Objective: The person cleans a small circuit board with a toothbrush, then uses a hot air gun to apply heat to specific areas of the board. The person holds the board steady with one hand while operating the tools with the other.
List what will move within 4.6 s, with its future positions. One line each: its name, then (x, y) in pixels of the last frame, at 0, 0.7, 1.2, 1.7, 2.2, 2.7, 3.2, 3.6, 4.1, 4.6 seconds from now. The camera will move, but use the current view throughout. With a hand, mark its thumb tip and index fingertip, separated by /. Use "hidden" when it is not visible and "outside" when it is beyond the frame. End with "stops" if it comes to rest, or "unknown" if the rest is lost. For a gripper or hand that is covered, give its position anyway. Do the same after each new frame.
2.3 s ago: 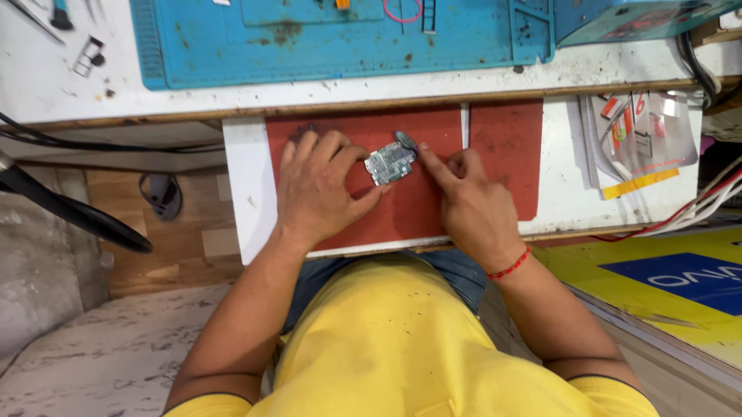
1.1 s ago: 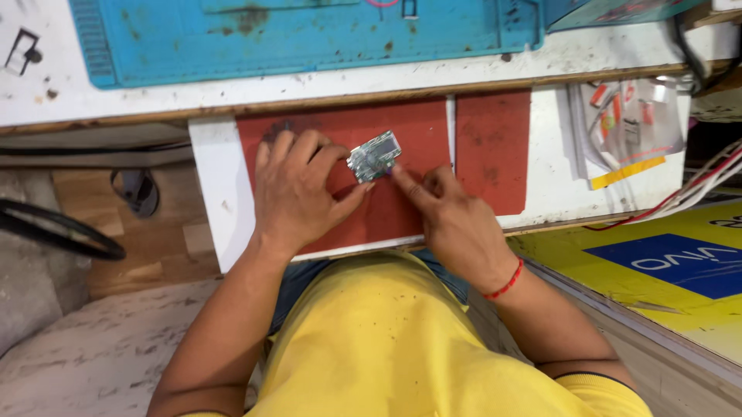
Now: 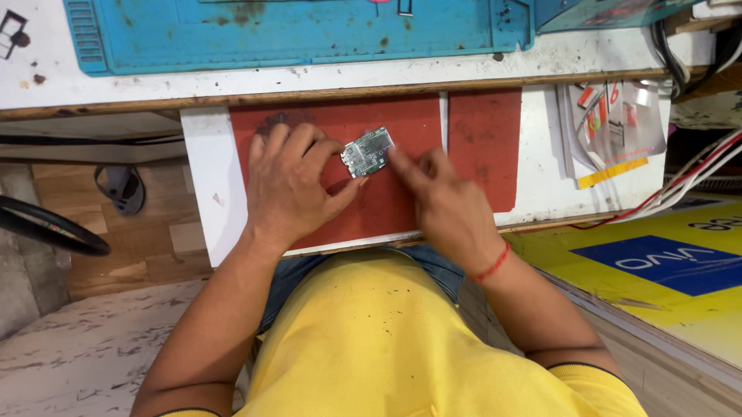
purple toothbrush: (383, 148) (372, 155) (362, 159) (361, 167) (373, 162) (368, 162) (380, 141) (356, 164) (367, 155) (379, 131)
left hand: (358, 182)/(336, 154) (357, 180)/(336, 140) (356, 178)/(332, 146) (356, 179)/(338, 149) (354, 181)/(334, 153) (352, 182)/(332, 154) (350, 181)/(330, 155) (347, 181)/(328, 145) (350, 183)/(321, 148) (351, 185)/(322, 152)
right hand: (427, 191)/(396, 152) (419, 192)/(382, 159) (408, 190)/(371, 158) (412, 193)/(373, 166) (422, 197)/(383, 166) (410, 196)/(378, 168) (418, 184)/(388, 146) (405, 200)/(368, 165) (412, 192)/(377, 155) (414, 178)/(386, 139)

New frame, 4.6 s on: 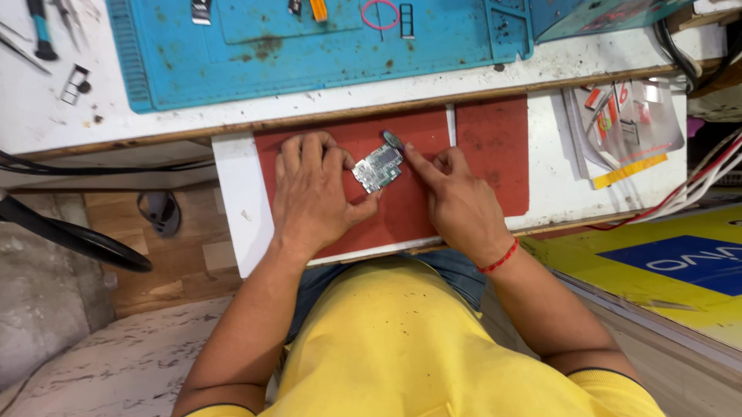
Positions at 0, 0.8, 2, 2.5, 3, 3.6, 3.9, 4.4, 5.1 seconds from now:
purple toothbrush: (398, 144) (375, 179) (374, 176) (391, 163) (398, 158) (400, 148) (387, 167) (383, 167) (377, 177)
right hand: (434, 187)/(405, 151) (420, 208)/(385, 179) (423, 207)/(386, 178) (434, 195)/(399, 163) (434, 186)/(411, 156) (443, 191)/(411, 149) (432, 211)/(401, 172) (425, 197)/(387, 164) (424, 207)/(386, 176)

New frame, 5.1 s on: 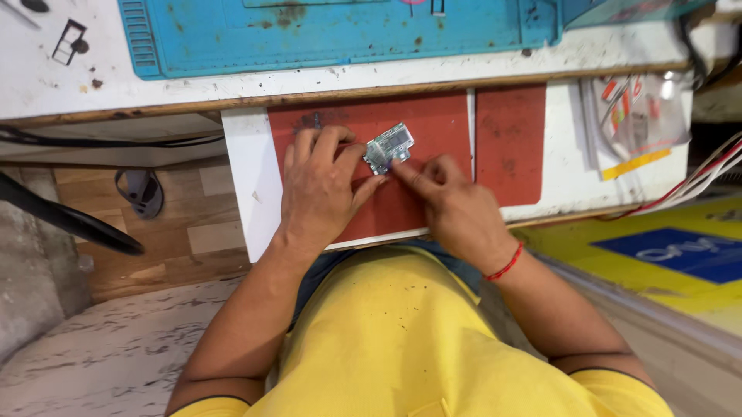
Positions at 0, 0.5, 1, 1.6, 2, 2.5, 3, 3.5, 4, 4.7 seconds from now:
small green and silver circuit board: (390, 146) (384, 155) (373, 151) (347, 160) (360, 155) (363, 148) (369, 151) (384, 145) stops
purple toothbrush: (387, 160) (376, 169) (383, 158) (384, 136) (420, 126) (416, 116) (372, 164) (388, 157) (396, 139) (382, 161)
left hand: (380, 181)/(364, 151) (375, 195)/(356, 162) (371, 184)/(350, 149) (365, 180)/(338, 152) (366, 183)/(338, 148) (368, 179)/(348, 150) (364, 180)/(333, 144) (380, 176)/(356, 146) (378, 180)/(355, 150) (374, 177)/(353, 146)
right hand: (433, 192)/(398, 159) (418, 209)/(387, 168) (423, 197)/(392, 159) (441, 174)/(401, 139) (461, 163)/(431, 130) (457, 155)/(425, 121) (422, 191)/(382, 164) (431, 189)/(397, 158) (440, 170)/(407, 141) (430, 192)/(394, 161)

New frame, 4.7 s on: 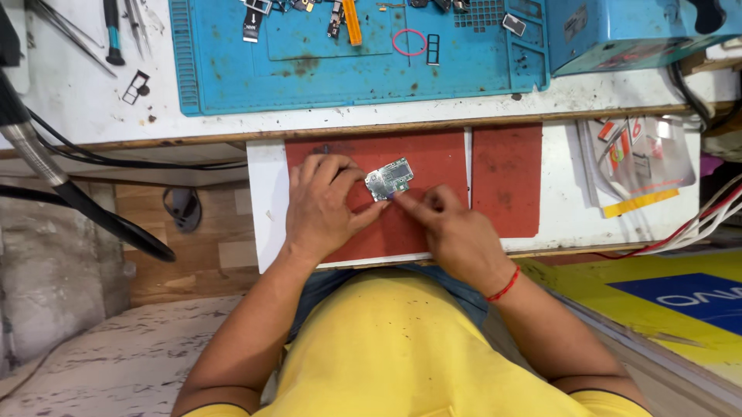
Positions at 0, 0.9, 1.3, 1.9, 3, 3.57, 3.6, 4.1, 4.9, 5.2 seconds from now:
purple toothbrush: (388, 192) (386, 195) (397, 181) (404, 165) (401, 186) (381, 167) (379, 167) (387, 200) (416, 165) (400, 182)
left hand: (381, 207)/(362, 177) (381, 208)/(364, 182) (384, 210)/(363, 171) (383, 211)/(362, 173) (378, 200)/(366, 164) (377, 201)/(356, 155) (377, 200)/(357, 156) (381, 214)/(363, 186) stops
right hand: (433, 223)/(399, 192) (432, 227)/(398, 196) (437, 214)/(405, 183) (443, 203)/(417, 173) (443, 217)/(411, 187) (429, 204)/(398, 177) (427, 201)/(397, 173) (435, 232)/(399, 201) (451, 209)/(425, 174) (444, 219)/(410, 186)

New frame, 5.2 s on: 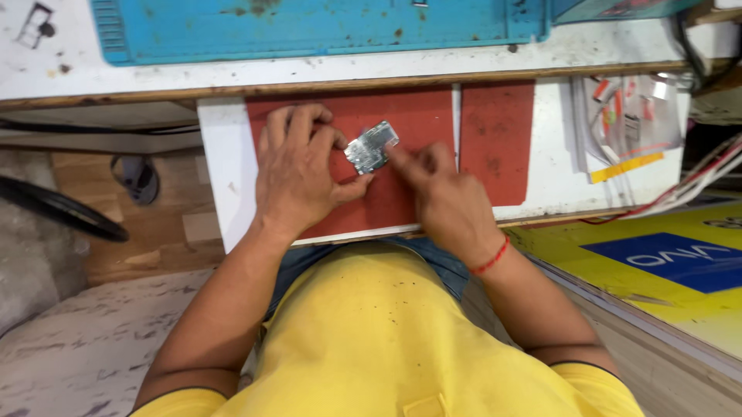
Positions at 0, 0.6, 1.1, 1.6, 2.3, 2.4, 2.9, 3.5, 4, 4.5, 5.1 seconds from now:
purple toothbrush: (379, 145) (389, 128) (375, 128) (380, 147) (387, 142) (384, 147) (371, 161) (388, 130) (392, 123) (365, 140) (348, 158)
left hand: (363, 178)/(337, 148) (361, 181)/(336, 154) (360, 179)/(336, 149) (360, 177)/(336, 149) (358, 175)/(334, 150) (359, 178)/(334, 150) (361, 178)/(332, 132) (363, 181)/(340, 145) (361, 177)/(340, 148) (360, 175)/(338, 127) (355, 177)/(339, 138)
right hand: (427, 186)/(391, 150) (428, 175)/(399, 136) (422, 178)/(392, 135) (424, 187)/(392, 149) (429, 179)/(394, 143) (427, 182)/(391, 148) (418, 194)/(380, 162) (427, 175)/(400, 137) (428, 169)/(400, 133) (419, 187)/(380, 149) (409, 193)/(370, 159)

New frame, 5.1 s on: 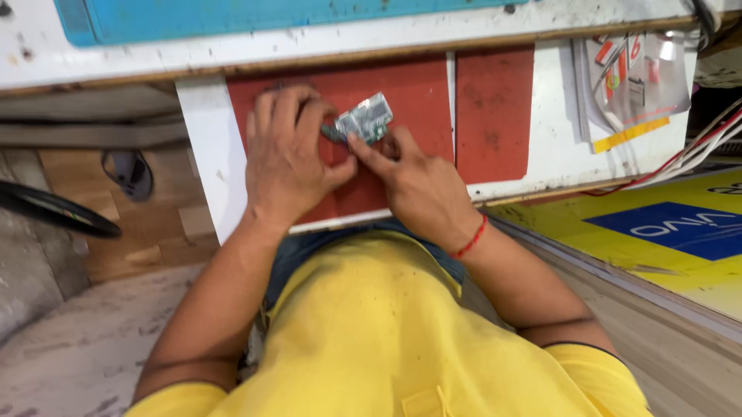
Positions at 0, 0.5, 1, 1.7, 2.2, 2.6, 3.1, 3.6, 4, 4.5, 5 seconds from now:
purple toothbrush: (340, 138) (361, 140) (368, 142) (368, 134) (364, 141) (388, 85) (376, 90) (374, 102) (374, 98) (378, 94) (339, 119)
left hand: (348, 157)/(329, 116) (354, 156)/(328, 125) (356, 158)/(337, 123) (355, 154)/(336, 118) (354, 159)/(333, 124) (356, 143)/(334, 103) (353, 144)/(329, 110) (352, 146)/(328, 111) stops
right hand: (406, 171)/(363, 138) (414, 178)/(371, 140) (417, 177)/(382, 141) (418, 167)/(379, 130) (417, 176)/(380, 145) (418, 134)/(386, 98) (411, 141)/(381, 106) (411, 148)/(375, 113) (416, 143)/(384, 107) (415, 147)/(384, 113) (402, 156)/(360, 124)

